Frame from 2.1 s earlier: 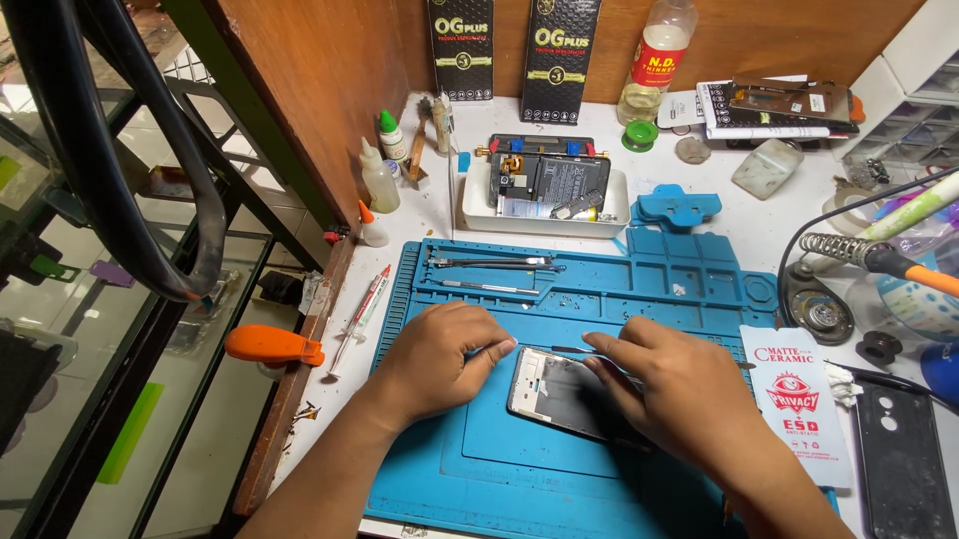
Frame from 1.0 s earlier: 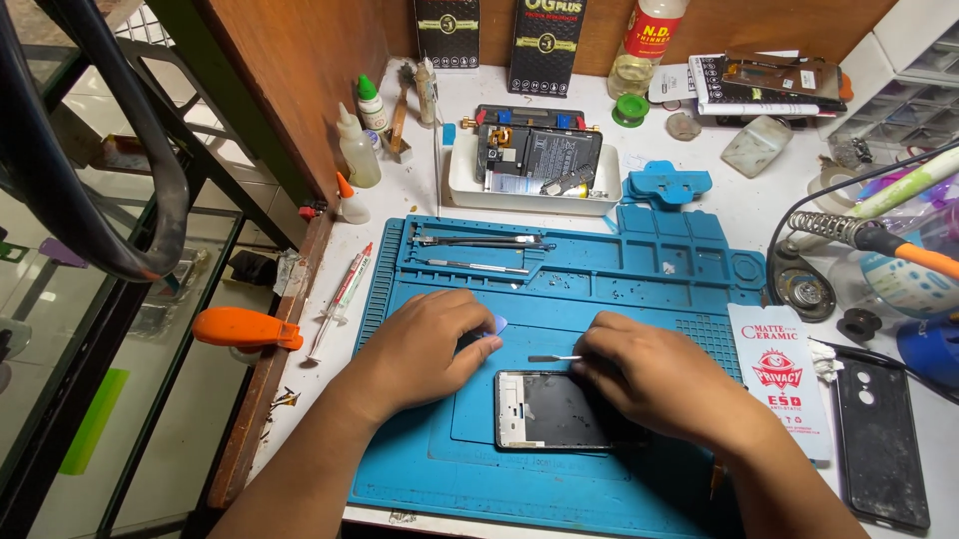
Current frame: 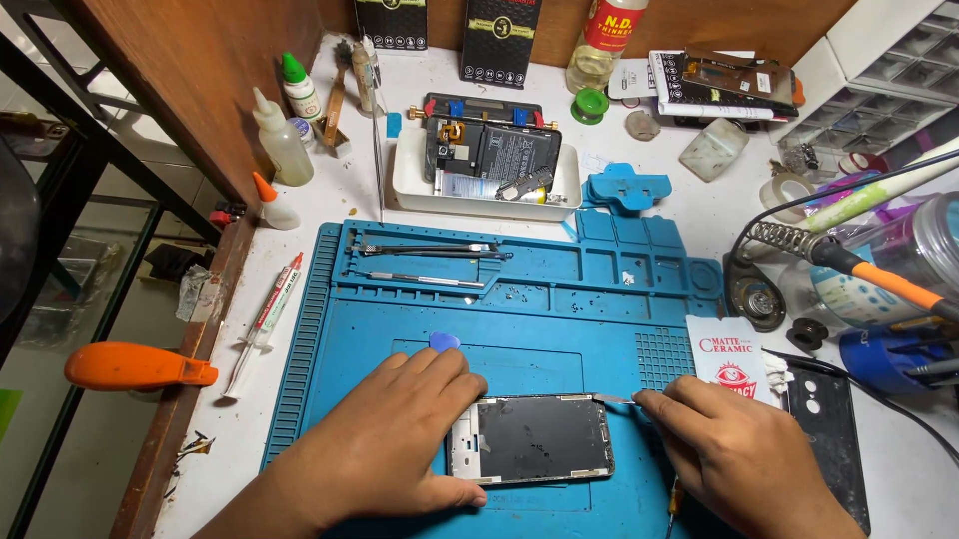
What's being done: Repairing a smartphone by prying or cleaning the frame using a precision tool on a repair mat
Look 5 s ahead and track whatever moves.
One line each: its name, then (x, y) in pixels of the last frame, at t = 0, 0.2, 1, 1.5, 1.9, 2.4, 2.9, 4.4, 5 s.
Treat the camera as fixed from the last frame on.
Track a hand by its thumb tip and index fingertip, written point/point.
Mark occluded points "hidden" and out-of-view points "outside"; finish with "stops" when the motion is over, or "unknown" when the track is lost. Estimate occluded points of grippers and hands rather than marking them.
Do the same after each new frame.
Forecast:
right hand: (668, 431)/(641, 399) (674, 434)/(642, 399) (675, 426)/(646, 397) (663, 439)/(647, 407) (663, 446)/(647, 415) (676, 439)/(662, 406) (662, 442)/(649, 411) stops

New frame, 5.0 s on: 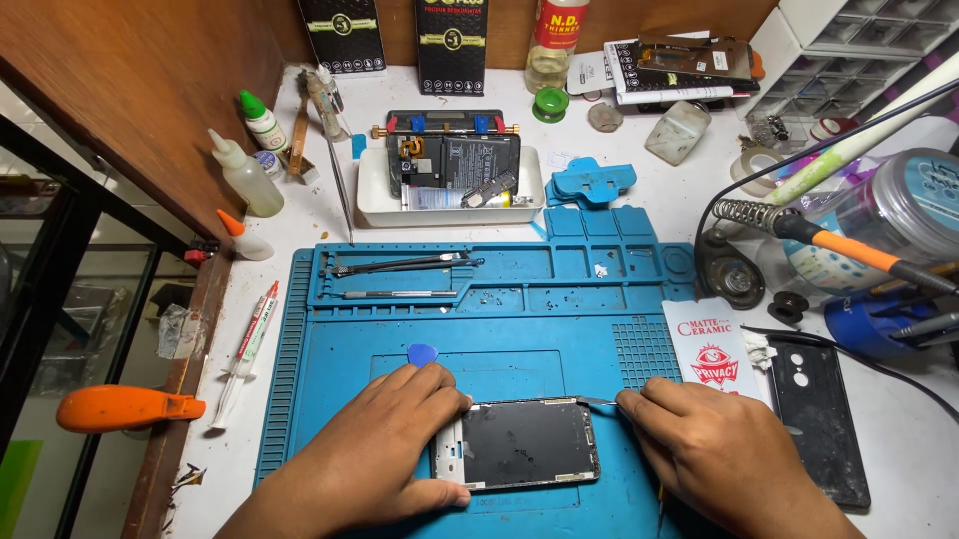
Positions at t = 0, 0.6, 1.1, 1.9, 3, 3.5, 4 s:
thin metal pry tool: (617, 403) (621, 402) (614, 403) (638, 371) (665, 383) (665, 383) (638, 365)
right hand: (639, 428)/(626, 404) (641, 417)/(625, 397) (630, 418)/(615, 402) (662, 393)/(637, 363) (613, 411)/(596, 407) outside (662, 380)/(638, 354)

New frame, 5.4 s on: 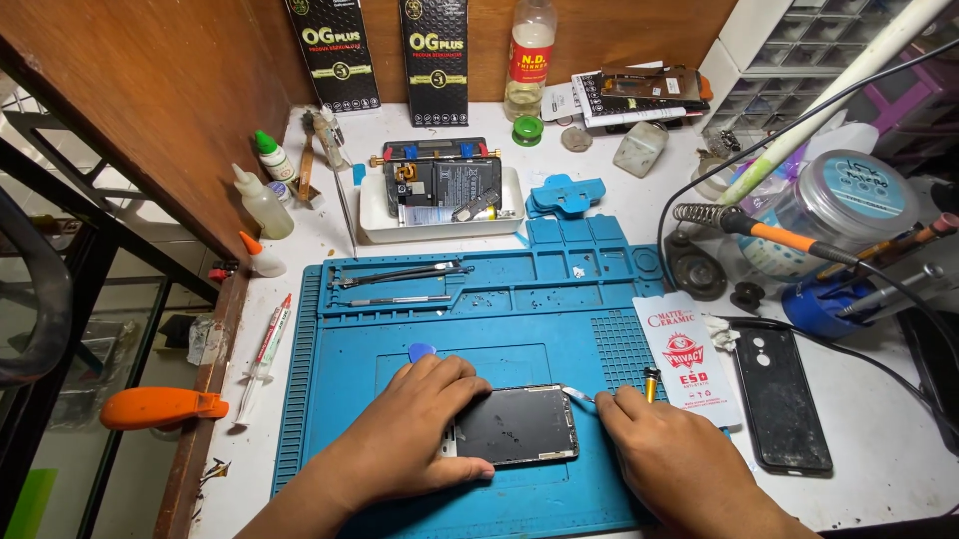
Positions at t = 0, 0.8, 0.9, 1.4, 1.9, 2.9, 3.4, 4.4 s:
thin metal pry tool: (598, 403) (596, 401) (598, 400) (591, 400) (607, 395) (567, 377) (548, 369) (600, 385)
right hand: (635, 440)/(604, 405) (620, 430)/(594, 400) (621, 428)/(595, 398) (618, 430)/(597, 404) (616, 415)/(617, 401) (562, 405)/(566, 399) (565, 397)/(565, 400) (629, 382)/(647, 373)

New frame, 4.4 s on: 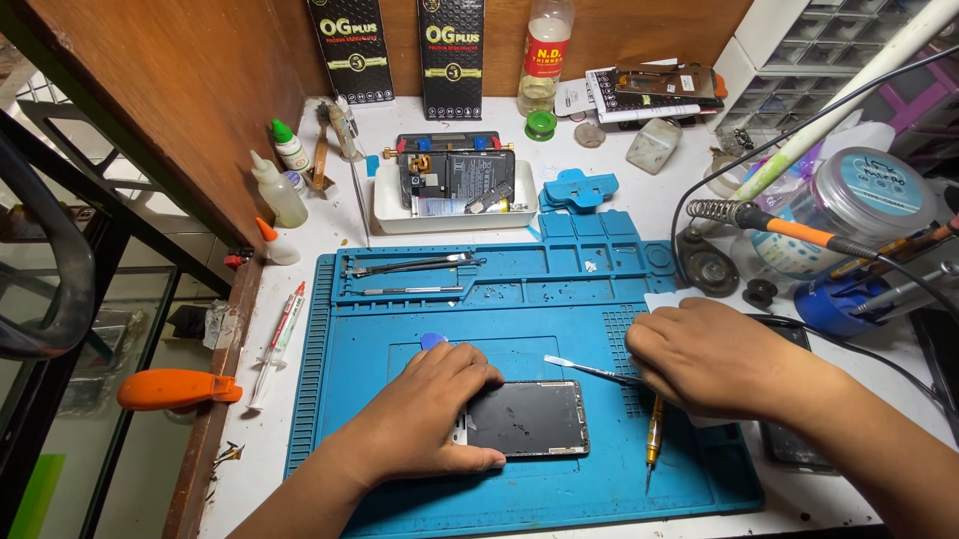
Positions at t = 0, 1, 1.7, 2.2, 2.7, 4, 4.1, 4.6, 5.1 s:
thin metal pry tool: (611, 376) (619, 395) (614, 393) (620, 393) (603, 391) (621, 404) (619, 410) stops
right hand: (640, 375)/(658, 365) (654, 432)/(629, 391) (662, 424)/(625, 392) (670, 421)/(628, 389) (652, 420)/(615, 385) (666, 442)/(633, 402) (663, 449)/(632, 405) (645, 458)/(626, 410) (651, 461)/(626, 409)

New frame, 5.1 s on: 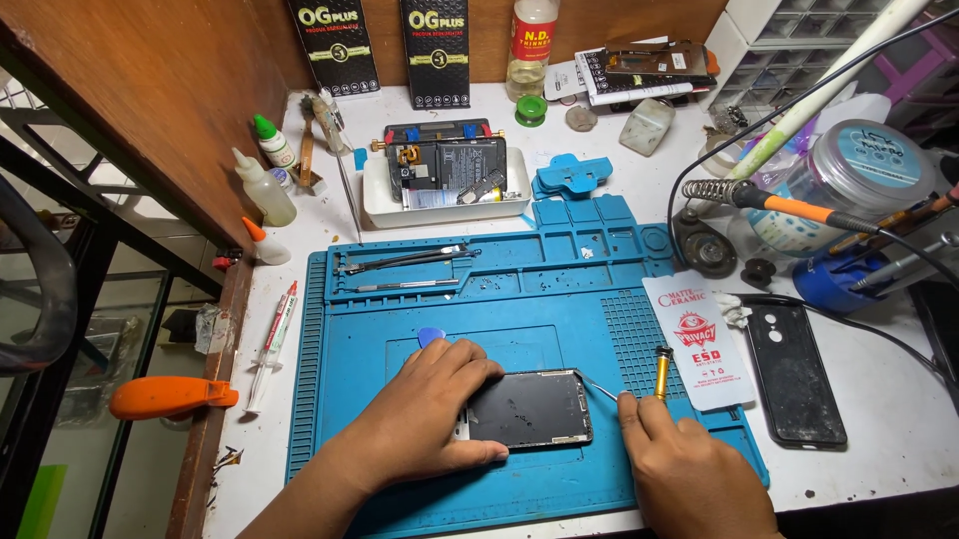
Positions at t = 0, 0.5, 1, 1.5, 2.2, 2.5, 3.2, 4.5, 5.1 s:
thin metal pry tool: (614, 397) (616, 393) (620, 396) (616, 386) (587, 323) (580, 317) (577, 314) (619, 377) (619, 378)
right hand: (653, 446)/(626, 395) (654, 442)/(629, 394) (658, 442)/(631, 394) (656, 426)/(626, 379) (587, 375)/(592, 380) (592, 367)/(596, 377) (596, 354)/(602, 347) (682, 403)/(626, 368) (677, 407)/(628, 372)

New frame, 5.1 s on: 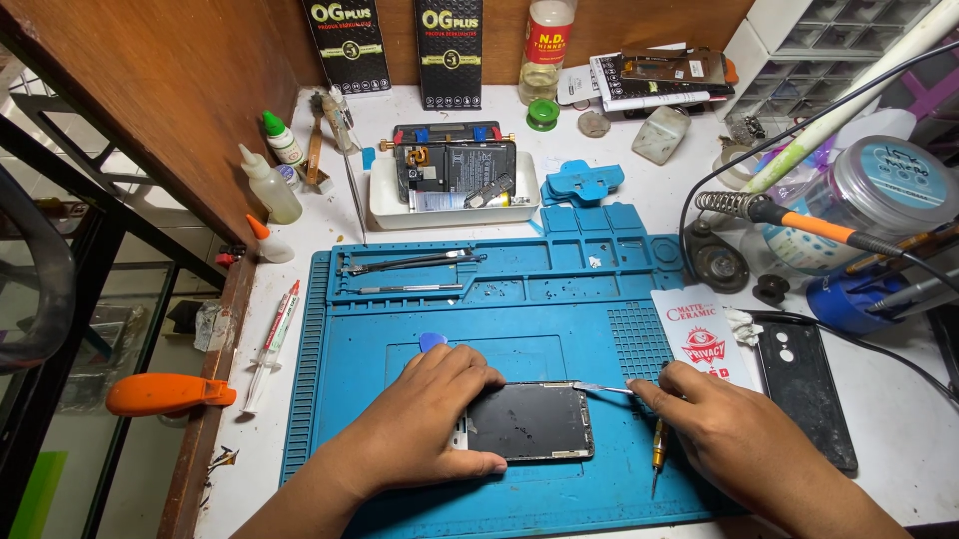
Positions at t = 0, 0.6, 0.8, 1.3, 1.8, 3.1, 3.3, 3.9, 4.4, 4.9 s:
thin metal pry tool: (625, 391) (627, 391) (624, 392) (630, 391) (623, 388) (583, 389) (568, 389) (593, 367) (639, 344) (667, 355)
left hand: (504, 473)/(503, 387) (504, 474)/(503, 386) (503, 474)/(502, 387) (504, 474)/(504, 386) (503, 473)/(504, 387) (501, 474)/(502, 388) (501, 475)/(502, 390) (504, 482)/(501, 384) (547, 391)/(537, 376) (558, 376)/(549, 378)
right hand: (683, 423)/(634, 385) (681, 425)/(636, 387) (676, 423)/(633, 385) (678, 427)/(639, 389) (671, 421)/(632, 383) (626, 419)/(592, 385) (612, 417)/(579, 384) (618, 391)/(591, 363) (654, 359)/(640, 336) (681, 365)/(671, 343)

